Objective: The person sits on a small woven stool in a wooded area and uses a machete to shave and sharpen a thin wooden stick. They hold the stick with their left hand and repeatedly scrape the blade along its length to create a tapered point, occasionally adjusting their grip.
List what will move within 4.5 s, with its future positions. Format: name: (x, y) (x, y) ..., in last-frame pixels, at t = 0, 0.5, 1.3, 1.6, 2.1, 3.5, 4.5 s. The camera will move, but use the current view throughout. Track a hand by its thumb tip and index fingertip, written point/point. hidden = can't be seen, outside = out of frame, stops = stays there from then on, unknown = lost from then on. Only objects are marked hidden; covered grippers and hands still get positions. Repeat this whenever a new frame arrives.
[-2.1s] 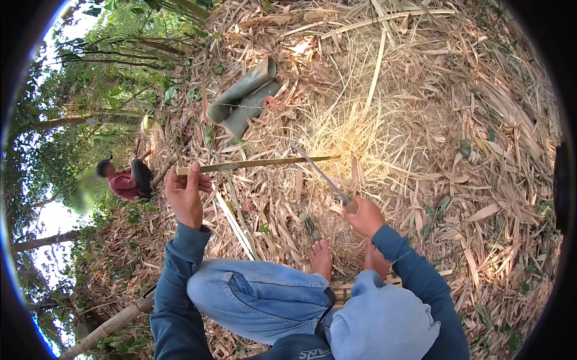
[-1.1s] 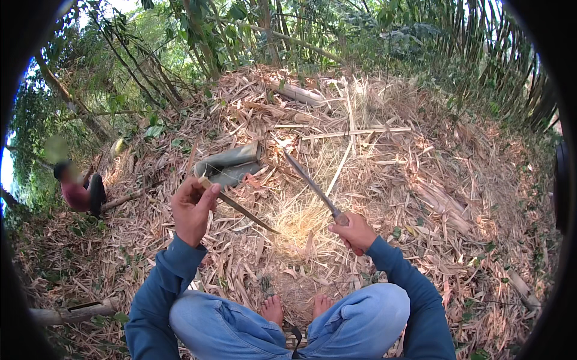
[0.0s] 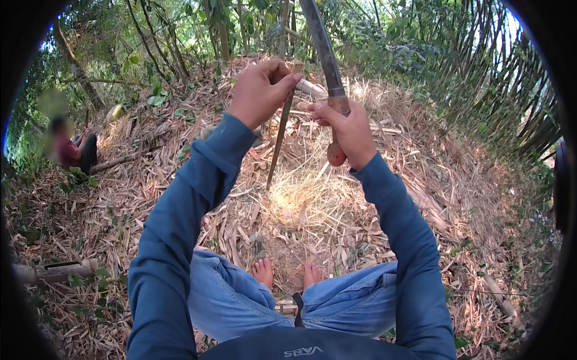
machete with wooden handle: (330, 70) (311, 142) (260, 193) (253, 218) (252, 233) (271, 220) (267, 220)
thin tapered bamboo stick: (282, 128) (275, 164) (248, 191) (255, 201) (252, 214) (250, 212) (249, 208)
left hand: (295, 76)/(286, 82) (272, 140)/(265, 136) (231, 191)/(217, 200) (231, 210)/(222, 221) (226, 235)/(222, 244) (218, 228)/(214, 241) (215, 219)/(211, 235)
right hand: (317, 103)/(322, 108) (325, 179)/(328, 177) (289, 208)/(296, 224) (286, 225)/(295, 236) (283, 239)/(288, 244) (295, 222)/(304, 231) (292, 223)/(300, 233)

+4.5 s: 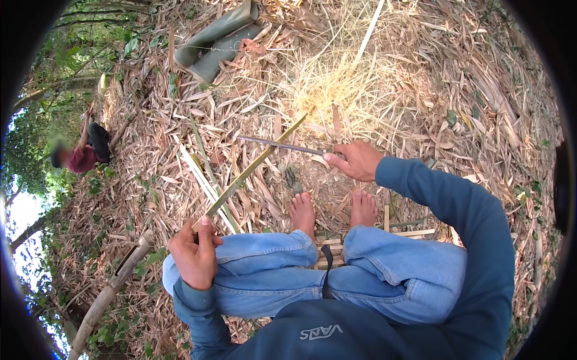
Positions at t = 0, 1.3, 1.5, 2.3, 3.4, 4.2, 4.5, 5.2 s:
machete with wooden handle: (296, 148) (335, 123) (329, 129) (320, 129) (317, 128) (343, 113) (344, 110) (348, 123)
thin tapered bamboo stick: (253, 166) (251, 166) (252, 165) (247, 165) (248, 160) (248, 161) (255, 160) (218, 185)
left hand: (206, 217)/(212, 232) (200, 211)/(207, 225) (202, 212)/(209, 226) (197, 210)/(202, 218) (197, 204)/(198, 207) (202, 204)/(209, 218) (206, 210)/(207, 211) (164, 253)/(165, 241)
right hand: (331, 152)/(346, 156) (352, 134)/(367, 143) (345, 140)/(360, 149) (343, 136)/(362, 145) (345, 131)/(362, 139) (363, 123)/(379, 133) (365, 117)/(382, 127) (364, 131)/(380, 127)

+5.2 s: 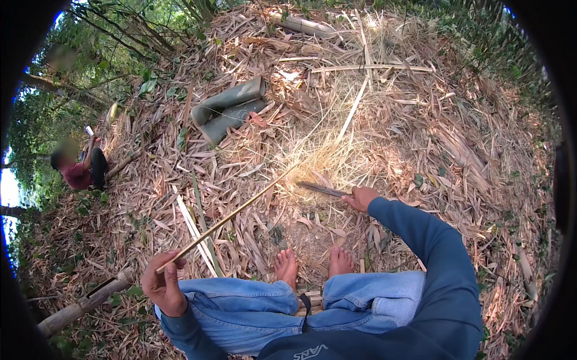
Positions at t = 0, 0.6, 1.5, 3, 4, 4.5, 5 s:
machete with wooden handle: (328, 191) (333, 194) (333, 194) (343, 168) (279, 212) (278, 215) (321, 196)
thin tapered bamboo stick: (229, 217) (275, 181) (293, 183) (229, 191) (247, 205) (246, 202) (244, 201)
left hand: (171, 262)/(174, 254) (141, 259)/(136, 237) (274, 254)/(274, 243) (191, 191)/(194, 193) (215, 217)/(213, 220) (205, 212)/(204, 216) (203, 207)/(207, 204)
right hand: (341, 197)/(354, 194) (329, 210)/(339, 214) (308, 163)/(304, 196) (356, 208)/(360, 207) (307, 233)/(309, 227) (315, 230)/(317, 224) (336, 216)/(338, 215)

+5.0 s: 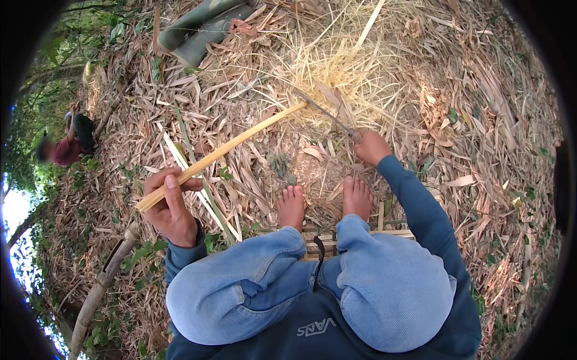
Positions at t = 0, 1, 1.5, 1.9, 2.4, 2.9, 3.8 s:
machete with wooden handle: (330, 116) (328, 122) (302, 124) (324, 122) (277, 146) (328, 122) (328, 118)
left hand: (164, 178)/(171, 169) (167, 181)/(176, 171) (158, 179)/(169, 172) (155, 179)/(167, 173) (152, 178)/(166, 171) (154, 176)/(167, 170) (184, 172)/(193, 166)
right hand: (351, 146)/(353, 144) (346, 151)/(350, 148) (332, 161)/(335, 157) (341, 154)/(344, 149) (319, 173)/(322, 168) (342, 151)/(343, 147) (348, 150)/(354, 146)

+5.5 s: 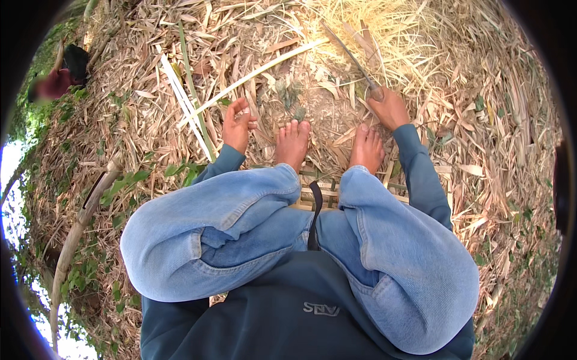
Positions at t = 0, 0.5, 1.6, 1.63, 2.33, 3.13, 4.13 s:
machete with wooden handle: (353, 59) (352, 61) (317, 62) (314, 60) (334, 56) (368, 63) (332, 64)
thin tapered bamboo stick: (251, 76) (244, 74) (204, 69) (203, 70) (212, 67) (227, 60) (226, 70)
left hand: (252, 112)/(247, 100) (183, 106)/(191, 104) (161, 90)/(162, 78) (158, 92)/(159, 81) (158, 93)/(158, 86) (160, 91)/(161, 83) (166, 100)/(165, 90)
right hand: (370, 98)/(379, 97) (370, 98)/(376, 96) (345, 103)/(351, 98) (346, 100)/(352, 95) (366, 97)/(370, 96) (391, 98)/(394, 99) (359, 102)/(362, 98)

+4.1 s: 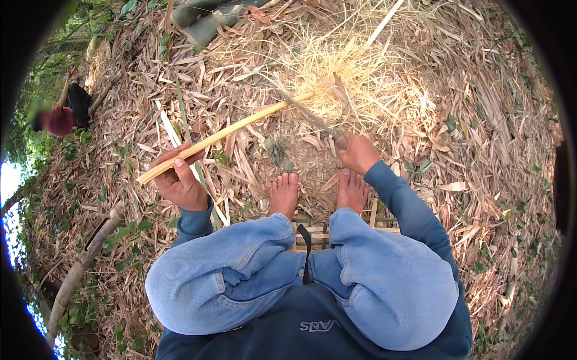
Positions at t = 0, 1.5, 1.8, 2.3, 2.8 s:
machete with wooden handle: (314, 118) (309, 133) (318, 121) (343, 114) (345, 116)
thin tapered bamboo stick: (224, 133) (222, 129) (217, 131) (215, 130) (205, 140)
right hand: (340, 150)/(343, 145) (338, 161)/(341, 161) (348, 152)/(350, 150) (361, 138)/(367, 138) (368, 145)/(372, 141)

